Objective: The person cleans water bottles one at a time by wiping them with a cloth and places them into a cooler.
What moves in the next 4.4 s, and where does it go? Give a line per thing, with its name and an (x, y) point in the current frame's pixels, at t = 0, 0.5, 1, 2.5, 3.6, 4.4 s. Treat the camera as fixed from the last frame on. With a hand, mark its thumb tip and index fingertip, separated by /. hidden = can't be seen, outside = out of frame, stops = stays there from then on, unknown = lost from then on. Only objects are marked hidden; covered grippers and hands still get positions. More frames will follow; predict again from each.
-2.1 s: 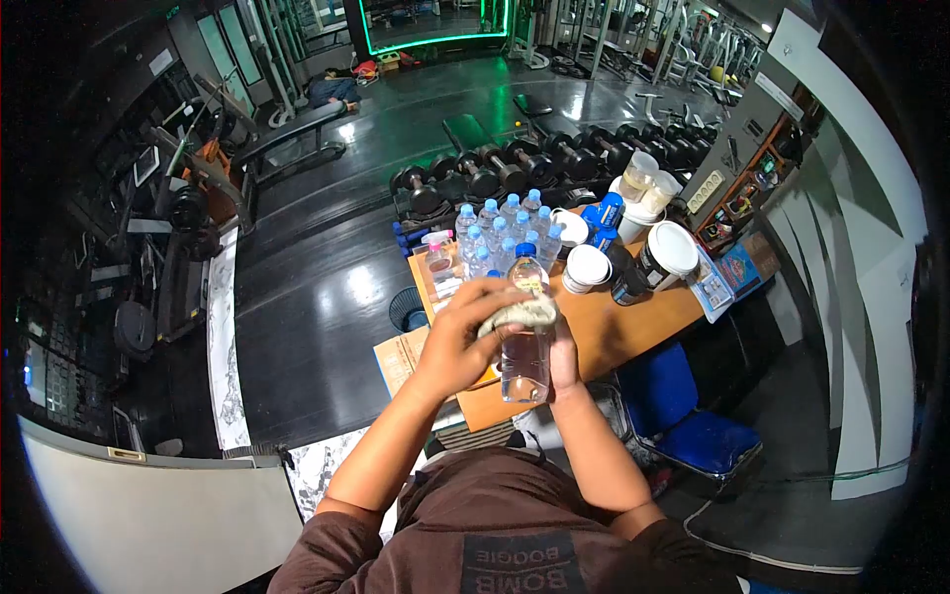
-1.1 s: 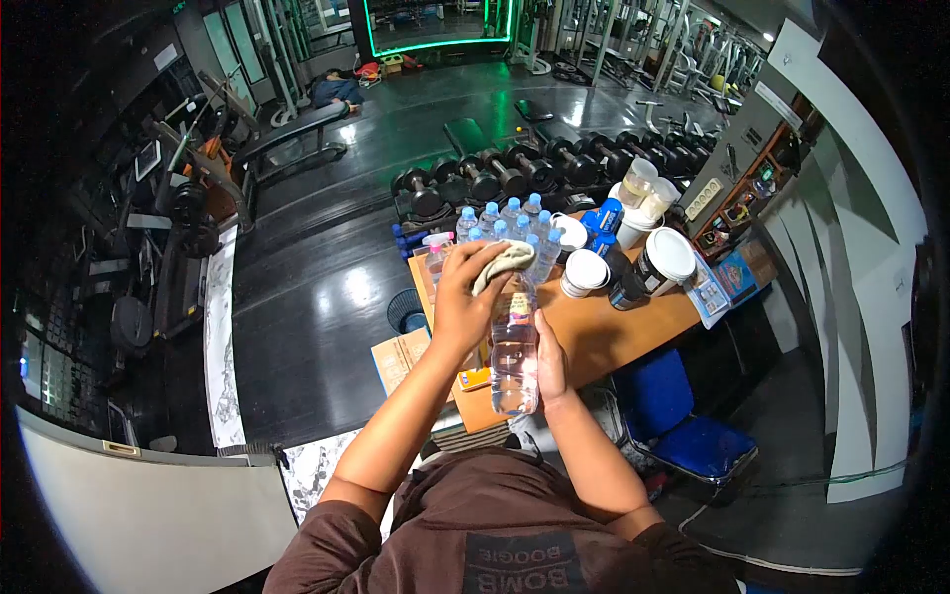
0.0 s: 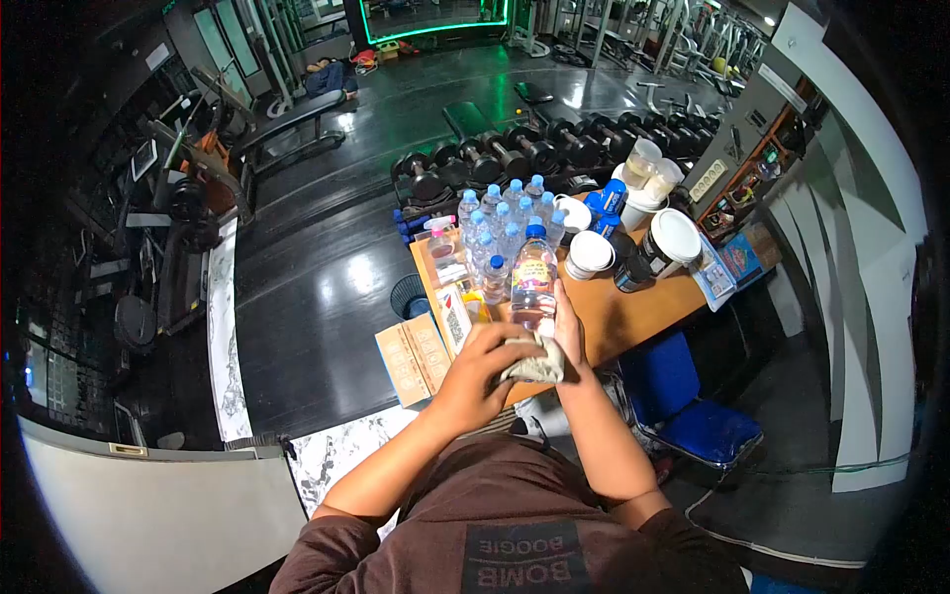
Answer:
beige cloth: (537, 361) (517, 353) (489, 378) (527, 273) (533, 295) (542, 353)
water bottle with dark blue cap: (533, 301) (529, 298) (530, 300) (526, 313) (517, 318) (525, 295)
left hand: (512, 374)/(540, 348) (505, 361)/(519, 332) (490, 383)/(496, 365) (523, 282)/(531, 254) (509, 311)/(529, 278) (514, 372)/(541, 346)
right hand: (564, 277)/(523, 283) (558, 273)/(519, 276) (560, 270)/(514, 283) (559, 274)/(521, 273) (541, 275)/(505, 272) (552, 264)/(508, 275)

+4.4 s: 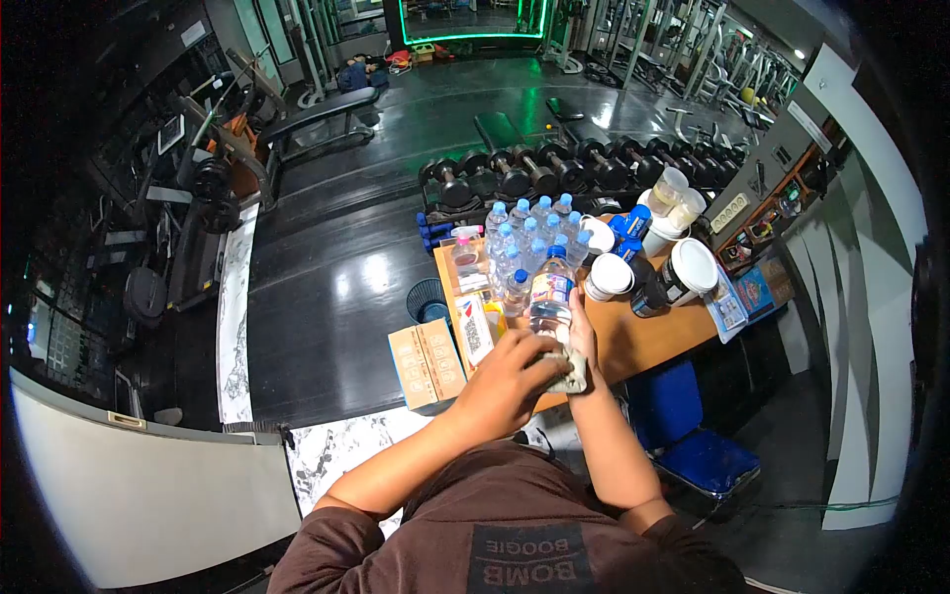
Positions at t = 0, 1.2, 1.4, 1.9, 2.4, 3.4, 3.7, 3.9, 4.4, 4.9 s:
beige cloth: (566, 370) (561, 383) (567, 371) (550, 394) (520, 337) (485, 459) (446, 509) (428, 524) (449, 506) (452, 492)
water bottle with dark blue cap: (551, 312) (557, 327) (558, 324) (585, 319) (616, 327) (531, 533) (477, 575) (448, 586) (450, 551) (467, 532)
left hand: (537, 386)/(566, 363) (541, 394)/(566, 381) (550, 384)/(570, 366) (529, 407)/(555, 382) (517, 338)/(516, 324) (493, 448)/(504, 446) (456, 503)/(464, 502) (438, 520)/(443, 519) (457, 504)/(457, 504) (460, 489)/(458, 488)
right hand: (580, 285)/(536, 291) (583, 289)/(544, 298) (590, 290)/(548, 298) (619, 285)/(585, 291) (630, 307)/(649, 285) (532, 522)/(558, 529) (475, 566)/(505, 576) (443, 577)/(470, 591) (448, 541)/(464, 560) (464, 522)/(472, 540)

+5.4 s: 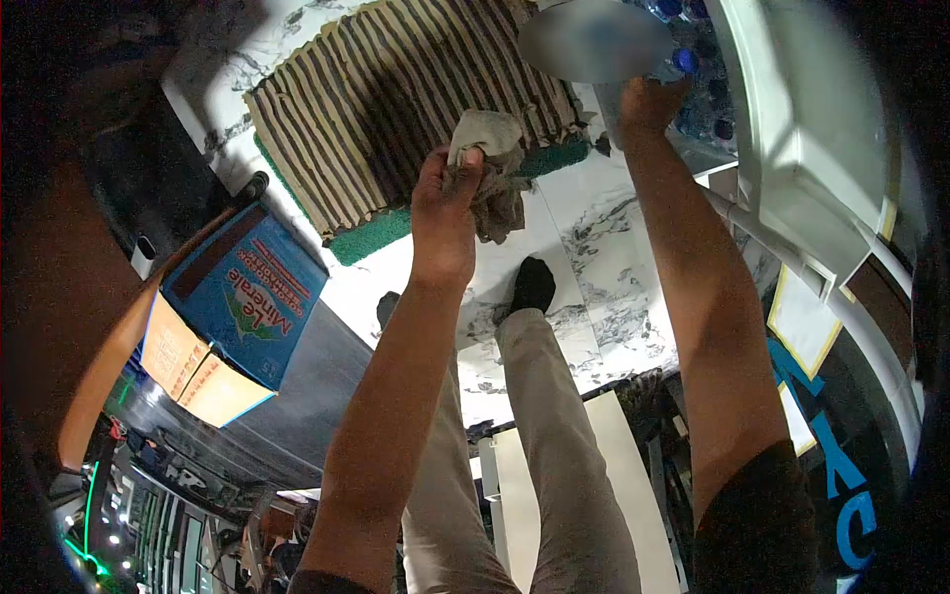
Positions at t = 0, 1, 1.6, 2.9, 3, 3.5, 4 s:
beige cloth: (491, 168) (357, 332) hidden hidden hidden hidden hidden
left hand: (470, 143)/(478, 140) (313, 327)/(343, 290) unknown
right hand: (615, 41)/(686, 63) (610, 80)/(634, 80) unknown

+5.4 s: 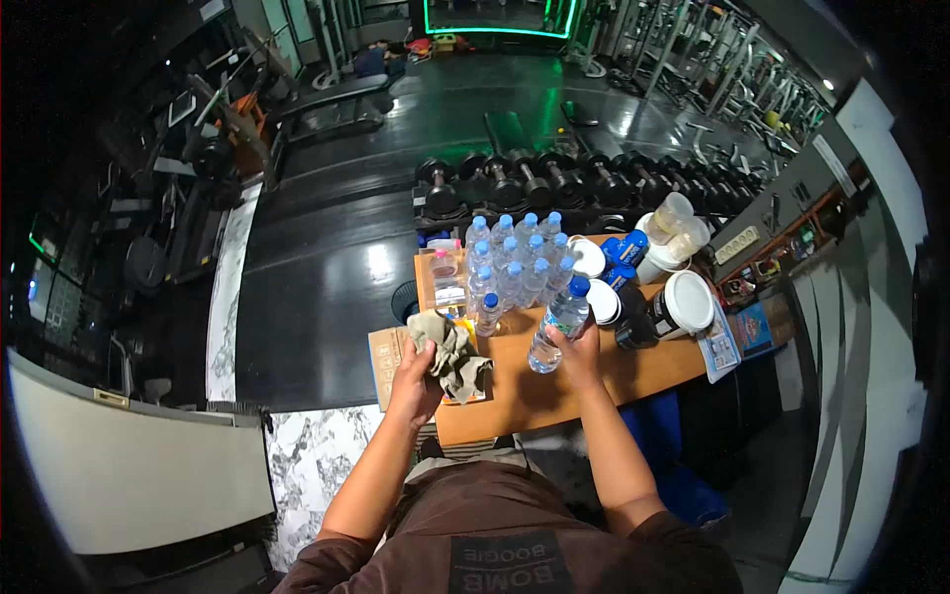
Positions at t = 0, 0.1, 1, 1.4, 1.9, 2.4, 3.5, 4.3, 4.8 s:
beige cloth: (448, 355) (448, 335) (496, 322) (491, 316) (480, 301) (489, 332) (495, 398) (499, 404) (499, 319)
water bottle with dark blue cap: (558, 325) (561, 328) (494, 374) (487, 372) (480, 375) (484, 366) (491, 359) (487, 348) (481, 360)
left hand: (431, 339)/(431, 319) (423, 318)/(428, 295) (477, 331)/(502, 299) (459, 320)/(488, 286) (453, 314)/(467, 279) (466, 350)/(493, 319) (473, 392)/(497, 381) (467, 403)/(497, 385) (468, 325)/(493, 293)
right hand: (548, 325)/(565, 297) (553, 327)/(567, 296) (476, 375)/(485, 326) (469, 367)/(471, 323) (467, 356)/(463, 329) (505, 325)/(469, 320) (516, 319)/(474, 317) (518, 313)/(489, 304) (499, 320)/(480, 303)

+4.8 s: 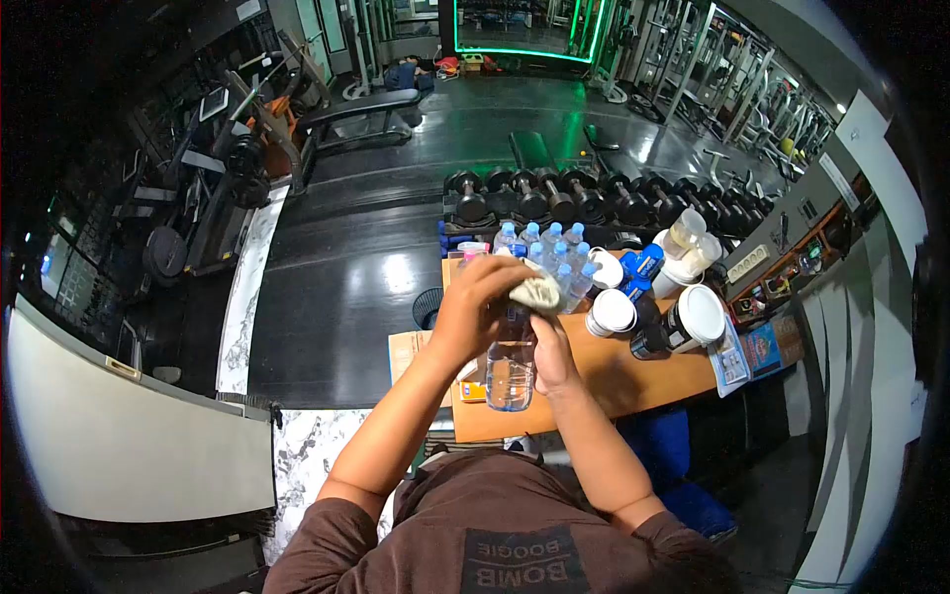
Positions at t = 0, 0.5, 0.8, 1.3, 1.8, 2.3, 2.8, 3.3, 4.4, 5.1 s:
beige cloth: (536, 291) (526, 314) (535, 318) (526, 317) (517, 393) (528, 376) (527, 343) (530, 358) (514, 396) (483, 344)
water bottle with dark blue cap: (512, 339) (517, 336) (516, 339) (514, 342) (528, 324) (528, 316) (519, 323) (529, 312) (532, 327) (531, 335)
left hand: (507, 297)/(533, 266) (497, 323)/(519, 294) (508, 327)/(534, 301) (495, 325)/(522, 296) (484, 392)/(521, 375) (491, 383)/(529, 365) (497, 346)/(521, 323) (493, 364)/(525, 338) (493, 401)/(520, 382) (475, 351)/(474, 320)
right hand: (531, 301)/(514, 286) (546, 304)/(522, 289) (533, 302)/(516, 293) (534, 305)/(518, 292) (558, 287)/(536, 282) (556, 285)/(538, 280) (549, 287)/(527, 284) (556, 283)/(543, 279) (555, 296)/(554, 290) (572, 295)/(530, 300)

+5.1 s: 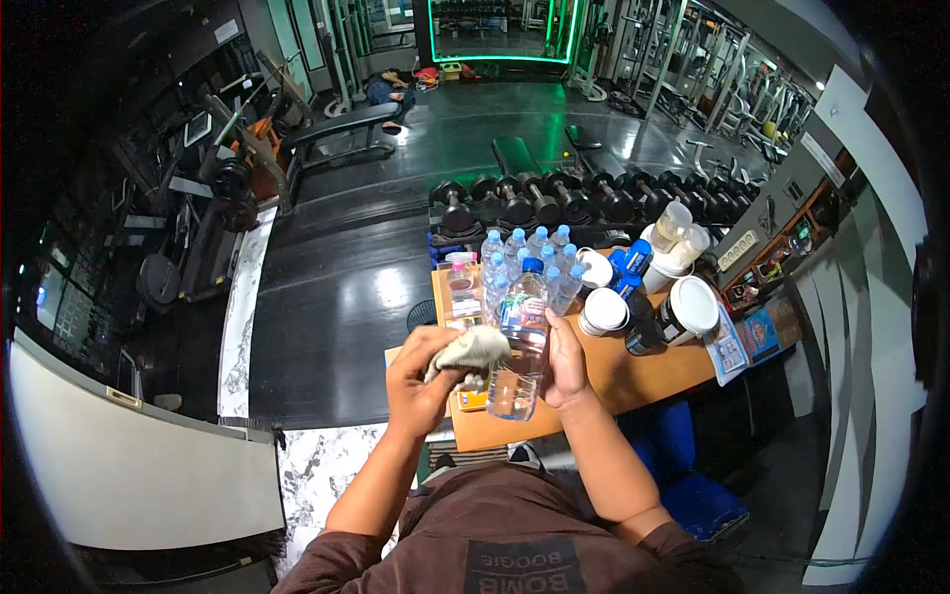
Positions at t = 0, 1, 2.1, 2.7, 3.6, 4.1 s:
beige cloth: (471, 353) (513, 311) (506, 257) (499, 270) (513, 310) (494, 309)
left hand: (464, 361)/(460, 331) (494, 320)/(501, 291) (501, 278)/(495, 249) (502, 286)/(489, 263) (508, 328)/(503, 298) (496, 321)/(486, 302)
right hand: (558, 298)/(516, 306) (527, 320)/(509, 300) (532, 308)/(511, 291) (537, 305)/(520, 286) stops

